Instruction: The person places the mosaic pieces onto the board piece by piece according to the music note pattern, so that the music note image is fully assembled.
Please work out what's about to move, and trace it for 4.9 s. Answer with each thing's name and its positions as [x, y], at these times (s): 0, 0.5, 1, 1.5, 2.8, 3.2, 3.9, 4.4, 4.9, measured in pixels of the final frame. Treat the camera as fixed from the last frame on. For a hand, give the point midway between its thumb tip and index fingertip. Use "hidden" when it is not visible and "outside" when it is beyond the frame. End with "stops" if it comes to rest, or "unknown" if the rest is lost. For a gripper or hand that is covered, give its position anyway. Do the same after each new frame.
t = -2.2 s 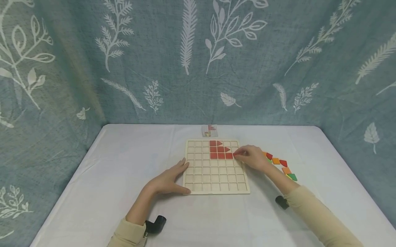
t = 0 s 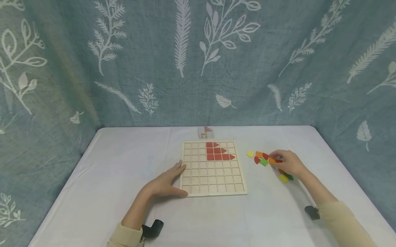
orange square mosaic piece: [272, 161] [258, 157] [216, 163] [210, 164] stops
light green square mosaic piece: [264, 162] [264, 162] [264, 162] [264, 162] [262, 162] [247, 160] [210, 170] stops
right hand: [260, 159] [248, 157] [209, 164] [202, 164] [253, 161] [238, 161] [204, 171] [204, 171] [223, 170]

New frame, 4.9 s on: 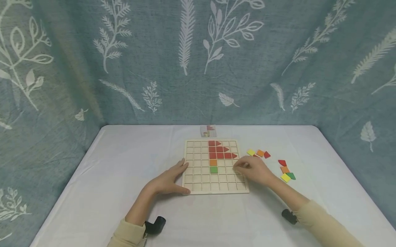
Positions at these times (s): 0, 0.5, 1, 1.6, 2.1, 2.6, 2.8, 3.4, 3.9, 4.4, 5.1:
orange square mosaic piece: [260, 153] [261, 154] [257, 152] [220, 172] [214, 178] stops
right hand: [226, 166] [251, 154] [248, 152] [214, 172] [207, 177] [208, 177] [213, 173] [249, 157] [247, 159] [245, 160] [243, 160]

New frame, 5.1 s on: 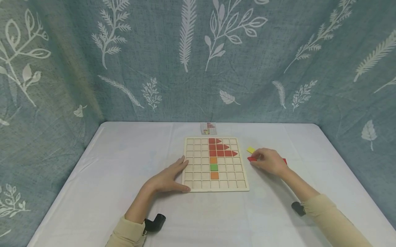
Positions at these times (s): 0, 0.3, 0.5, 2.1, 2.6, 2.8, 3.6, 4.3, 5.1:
red quarter-circle mosaic piece: [252, 158] [250, 159] [244, 160] [217, 180] stops
right hand: [243, 159] [241, 159] [234, 162] [208, 181] [207, 183] [206, 183] [206, 183] [227, 164] [244, 148]

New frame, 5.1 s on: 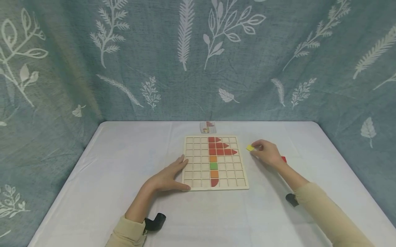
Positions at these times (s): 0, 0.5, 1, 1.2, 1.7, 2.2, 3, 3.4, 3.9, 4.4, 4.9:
yellow square mosaic piece: [251, 148] [241, 149] [211, 169] [206, 174] stops
yellow square mosaic piece: [285, 174] [285, 174] [285, 174] [285, 174] [285, 174] [285, 174] [284, 175] [271, 172] [224, 178] [206, 182] [205, 182]
right hand: [243, 148] [234, 150] [204, 169] [199, 174] [199, 175] [226, 167] [274, 173] [260, 171] [216, 177] [199, 182] [198, 183]

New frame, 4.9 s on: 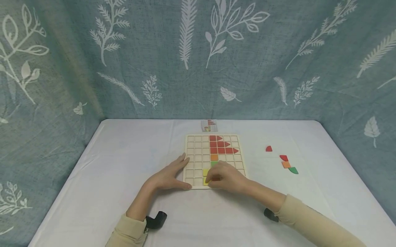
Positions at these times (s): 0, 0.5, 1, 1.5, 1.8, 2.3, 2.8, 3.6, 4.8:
orange square mosaic piece: [286, 165] [286, 165] [286, 165] [285, 163] [284, 163] [266, 161] [234, 164] [198, 173] [198, 173]
right hand: [199, 182] [202, 179] [238, 161] [275, 161] [275, 165] [256, 162] [226, 164] [191, 174] [262, 167]

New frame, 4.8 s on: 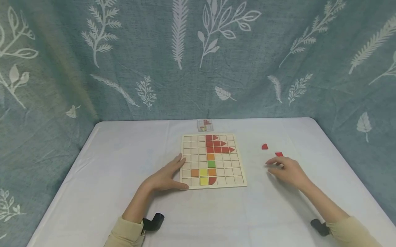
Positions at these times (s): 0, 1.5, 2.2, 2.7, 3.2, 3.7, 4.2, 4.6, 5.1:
dark green quarter-circle mosaic piece: hidden [251, 164] [201, 180] [194, 181] stops
right hand: [258, 165] [243, 164] [196, 180] [187, 182] [189, 179] [214, 165] [244, 155] [260, 146] [256, 145]

